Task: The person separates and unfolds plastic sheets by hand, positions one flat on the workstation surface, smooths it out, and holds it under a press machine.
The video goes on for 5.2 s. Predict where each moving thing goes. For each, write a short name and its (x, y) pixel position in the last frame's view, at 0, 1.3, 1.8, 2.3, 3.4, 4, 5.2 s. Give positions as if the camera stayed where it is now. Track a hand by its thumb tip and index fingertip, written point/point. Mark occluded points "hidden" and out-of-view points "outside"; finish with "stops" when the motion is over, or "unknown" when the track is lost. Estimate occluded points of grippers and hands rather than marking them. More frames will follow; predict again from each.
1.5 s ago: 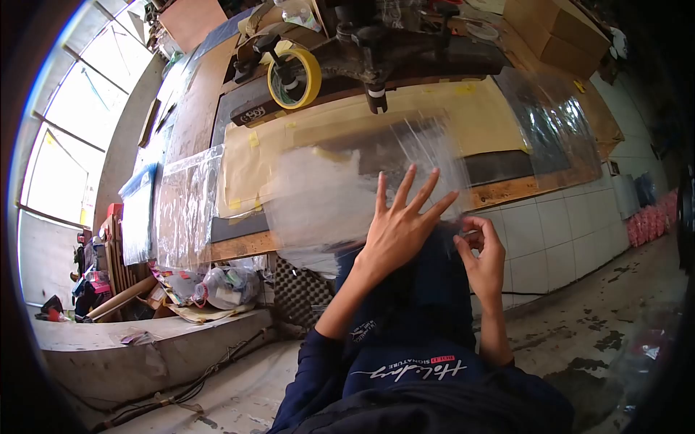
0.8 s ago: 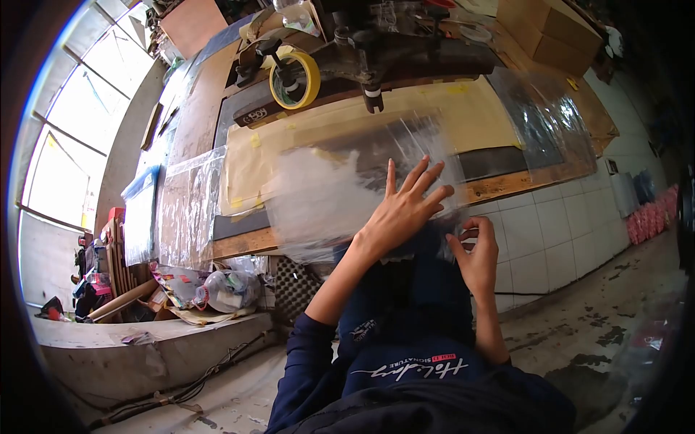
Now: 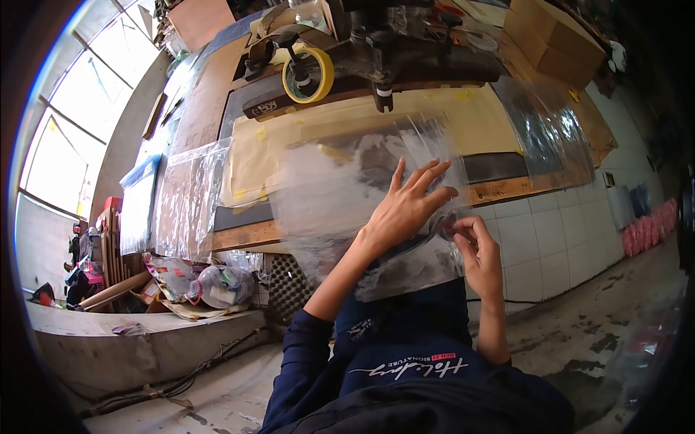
clear plastic sheet: (369, 212) (318, 235) (190, 235) (190, 201) (190, 200) (193, 202) (188, 200)
left hand: (439, 207)/(447, 194) (259, 288)/(280, 267) (174, 268)/(170, 251) (168, 245)/(167, 241) (153, 224)/(140, 223) (176, 243)/(166, 238) (181, 255)/(175, 245)
right hand: (456, 234)/(458, 227) (422, 225)/(409, 209) (375, 258)/(364, 235) (380, 276)/(370, 263) (377, 276)/(364, 268) (381, 271)/(369, 263) (386, 274)/(376, 264)

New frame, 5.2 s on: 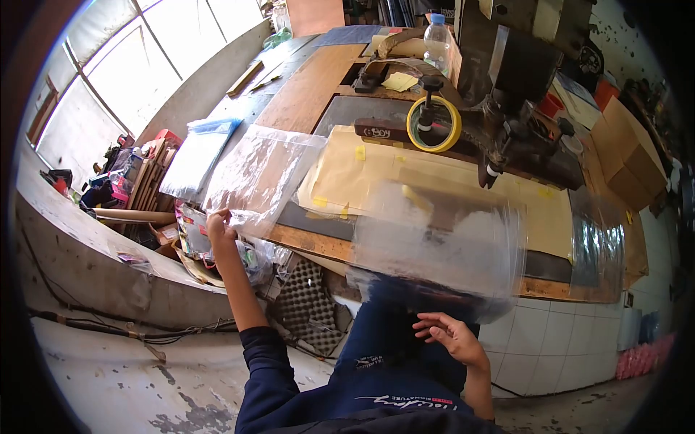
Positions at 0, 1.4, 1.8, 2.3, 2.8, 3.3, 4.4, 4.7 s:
clear plastic sheet: (437, 244) (442, 245) (442, 247) (443, 249) (443, 249) (445, 259) (436, 262) (436, 262)
left hand: (227, 225)/(226, 212) (473, 289)/(491, 264) (476, 283)/(492, 258) (475, 281)/(489, 250) (457, 289)/(468, 261) (337, 307)/(344, 286) (354, 285)/(348, 264) (345, 285)/(338, 263)
right hand: (430, 329)/(421, 316) (493, 316)/(507, 306) (500, 313)/(505, 312) (486, 317)/(489, 300) (491, 313)/(492, 301) (517, 320)/(519, 295) (487, 316)/(490, 309) (492, 313)/(486, 303)

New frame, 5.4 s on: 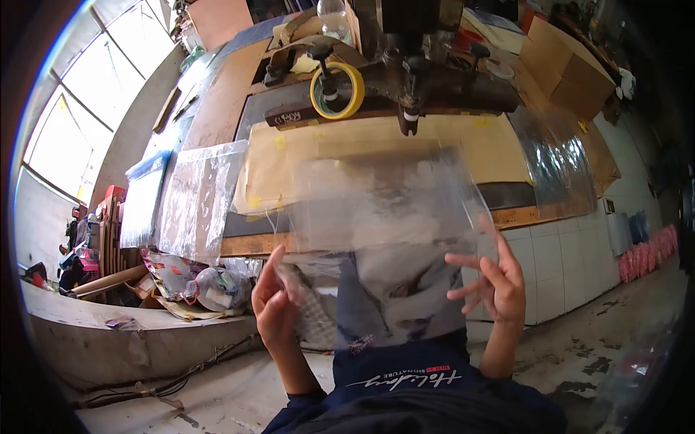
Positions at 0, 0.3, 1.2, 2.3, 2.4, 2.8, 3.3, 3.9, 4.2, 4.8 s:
clear plastic sheet: (386, 250) (389, 241) (348, 253) (205, 200) (206, 200) (201, 203) (204, 197) stops
clear plastic sheet: hidden hidden hidden (373, 209) (373, 209) (373, 209) (386, 209) (388, 217) (387, 225) (388, 233)
left hand: (281, 289)/(280, 246) (312, 249)/(322, 232) (272, 276)/(273, 259) (163, 228)/(160, 220) (164, 230)/(160, 222) (163, 236)/(150, 247) (270, 268)/(260, 261) (306, 267)/(306, 268) (302, 266)/(306, 275) (310, 267)/(315, 268)
right hand: (486, 256)/(482, 221) (472, 271)/(467, 250) (439, 258)/(425, 246) (416, 284)/(403, 272) unknown

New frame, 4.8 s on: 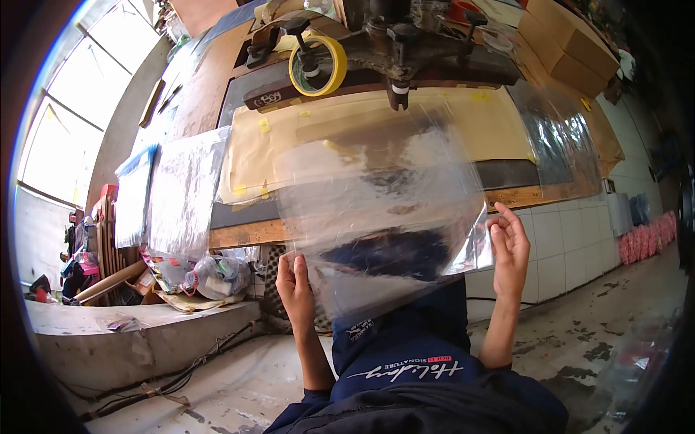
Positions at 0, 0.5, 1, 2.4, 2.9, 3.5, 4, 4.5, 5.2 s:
left hand: (299, 256)/(304, 256) (294, 257)/(304, 256) (296, 259)/(287, 247) (310, 269)/(289, 240) (306, 266)/(288, 240) (309, 261)/(291, 237) (306, 262)/(291, 238) (286, 258)/(287, 238) (307, 266)/(289, 237)
right hand: (493, 227)/(496, 207) (482, 237)/(486, 185) (483, 251)/(482, 217) (468, 252)/(481, 230) (474, 244)/(485, 224) (474, 200)/(481, 191) (474, 218)/(469, 185) (492, 231)/(492, 166) (459, 218)/(466, 184)

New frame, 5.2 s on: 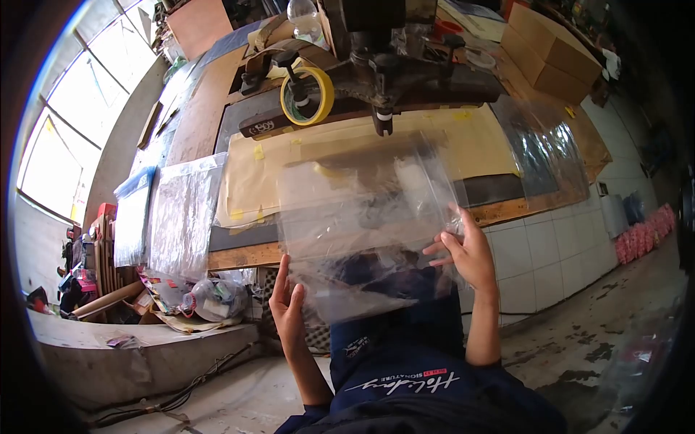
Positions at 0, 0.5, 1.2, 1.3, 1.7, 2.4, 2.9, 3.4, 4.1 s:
clear plastic sheet: (369, 230) (372, 228) (370, 234) (369, 235) (374, 233) (381, 225) (382, 226) (394, 223) (403, 226)
left hand: (301, 285)/(284, 259) (305, 283)/(286, 257) (299, 283)/(280, 257) (297, 282)/(278, 257) (296, 278)/(288, 259) (295, 283)/(271, 266) (319, 265)/(304, 244) (311, 287)/(306, 268) (346, 279)/(329, 264)
right hand: (445, 235)/(451, 202) (449, 227)/(465, 212) (445, 229)/(440, 207) (444, 229)/(437, 208) (453, 228)/(447, 202) (470, 240)/(467, 207) (461, 235)/(463, 207) (486, 229)/(480, 203) (479, 238)/(482, 208)

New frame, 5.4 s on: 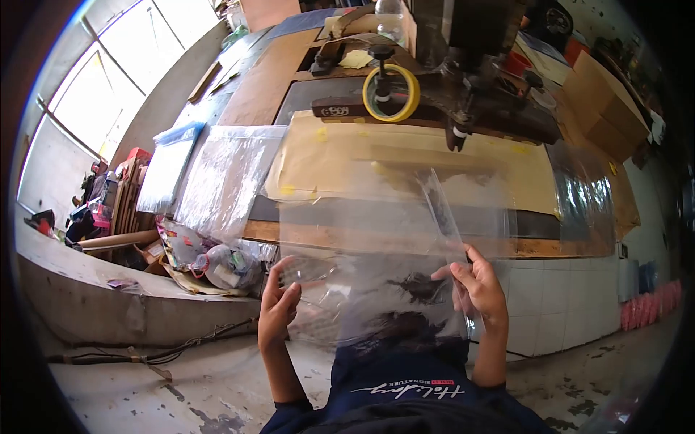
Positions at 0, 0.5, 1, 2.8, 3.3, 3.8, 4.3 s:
clear plastic sheet: (371, 260) (353, 260) (212, 193) (232, 181) stops
left hand: (297, 285)/(290, 260) (278, 291)/(273, 260) (183, 246)/(169, 227) (182, 211)/(183, 195) (187, 209)/(188, 198) (194, 218)/(198, 222) (197, 224)/(191, 218)
right hand: (454, 262)/(448, 246) (449, 270)/(437, 254) (436, 284)/(423, 271) (426, 285)/(414, 275) (423, 286)/(413, 277) (430, 286)/(420, 276) (429, 286)/(418, 277)

